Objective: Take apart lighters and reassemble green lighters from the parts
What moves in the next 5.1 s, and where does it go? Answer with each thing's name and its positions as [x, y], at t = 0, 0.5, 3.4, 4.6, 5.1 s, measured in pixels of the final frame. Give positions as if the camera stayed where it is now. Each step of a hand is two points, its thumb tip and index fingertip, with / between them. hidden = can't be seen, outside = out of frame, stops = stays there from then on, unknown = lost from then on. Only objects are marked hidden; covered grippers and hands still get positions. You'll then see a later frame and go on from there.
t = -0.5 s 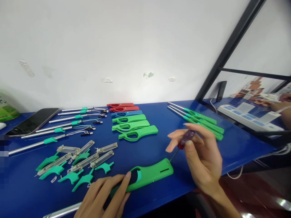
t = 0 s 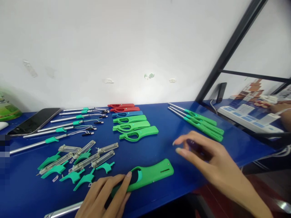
purple-handled screwdriver: [196, 147] [181, 158] [182, 185] [175, 184] [189, 151]
green lighter body: hidden [149, 176] [145, 184] [143, 188] [155, 180]
green lighter cover half: hidden hidden hidden [148, 175] [171, 150]
metal nozzle tube with teal collar and wires: hidden [71, 209] outside [114, 193] [74, 213]
teal lighter trigger: [139, 176] [139, 176] [142, 182] stops
right hand: [177, 148]/[174, 144] [167, 160]/[171, 167] [168, 172]/[152, 170] [151, 187]/[149, 173] [173, 153]/[167, 145]

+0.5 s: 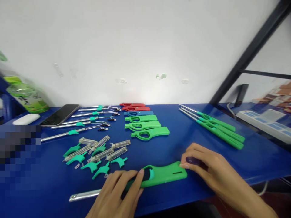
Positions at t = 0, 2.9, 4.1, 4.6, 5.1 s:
purple-handled screwdriver: [195, 161] [195, 188] [188, 186] [203, 154] [196, 174]
green lighter body: [160, 175] [159, 180] [157, 185] [168, 179] [169, 179]
green lighter cover half: hidden hidden [162, 173] [183, 152] [181, 149]
metal nozzle tube with teal collar and wires: [89, 194] [79, 206] [126, 186] [92, 199] [94, 197]
teal lighter trigger: [151, 174] [155, 179] stops
left hand: [133, 190]/[142, 172] [125, 190]/[134, 173] [126, 188]/[134, 172] [135, 186]/[145, 180] [140, 178]/[147, 180]
right hand: [179, 161]/[183, 168] [180, 173]/[163, 169] [163, 186]/[160, 172] [185, 154]/[179, 146] [185, 165]/[175, 162]

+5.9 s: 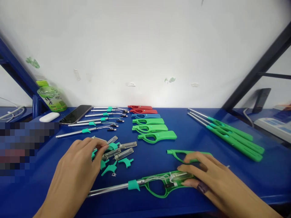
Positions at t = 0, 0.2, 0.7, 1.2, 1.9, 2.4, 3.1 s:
purple-handled screwdriver: [203, 187] [202, 190] [204, 190] [207, 189] [211, 192] [192, 193] [169, 164]
green lighter body: [169, 184] [169, 185] [174, 186] [176, 187] [175, 183] [165, 192] [164, 185]
metal nozzle tube with teal collar and wires: [130, 185] [130, 185] [109, 190] [107, 191] hidden hidden [129, 189]
clear fuel tank: [180, 177] [178, 177] [178, 176] [182, 174] [179, 174] [161, 180] [141, 157]
left hand: [106, 146]/[106, 148] [108, 144]/[110, 144] [155, 179]/[164, 175] [150, 181]/[163, 178] unknown
right hand: [189, 174]/[178, 169] [187, 175]/[178, 174] [193, 173]/[179, 174] [191, 173]/[182, 170] [196, 174]/[181, 173] [182, 168]/[161, 172] [163, 157]/[154, 160]

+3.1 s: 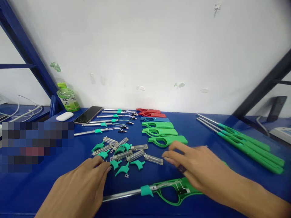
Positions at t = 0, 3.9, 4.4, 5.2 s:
purple-handled screwdriver: [182, 168] [213, 206] [219, 186] [226, 161]
green lighter body: [177, 190] [181, 188] [188, 171] [198, 150]
metal nozzle tube with teal collar and wires: [142, 191] [126, 132] [96, 134] [98, 132]
left hand: [97, 170]/[106, 168] [133, 127]/[135, 130] [110, 133]/[106, 130] [108, 128]/[108, 130]
right hand: [175, 161]/[166, 164] [194, 195]/[183, 180] unknown

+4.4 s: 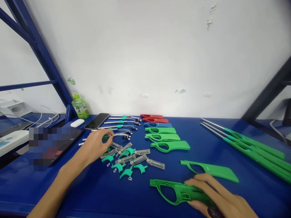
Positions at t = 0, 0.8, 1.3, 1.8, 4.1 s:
purple-handled screwdriver: [222, 193] [231, 167] [235, 179] [240, 192] outside
green lighter body: [190, 176] [200, 155] [193, 156] [190, 157] [190, 157]
green lighter cover half: [211, 170] [211, 170] [210, 168] [210, 187] [192, 154]
clear fuel tank: [156, 164] [156, 164] [159, 163] [151, 163] [148, 163]
green long-nozzle lighter: [259, 160] [259, 160] [259, 160] [259, 160] [177, 193]
left hand: [116, 137]/[113, 135] [114, 133]/[115, 135] [157, 167]/[168, 164] [149, 168]/[162, 163] [158, 199]/[168, 187]

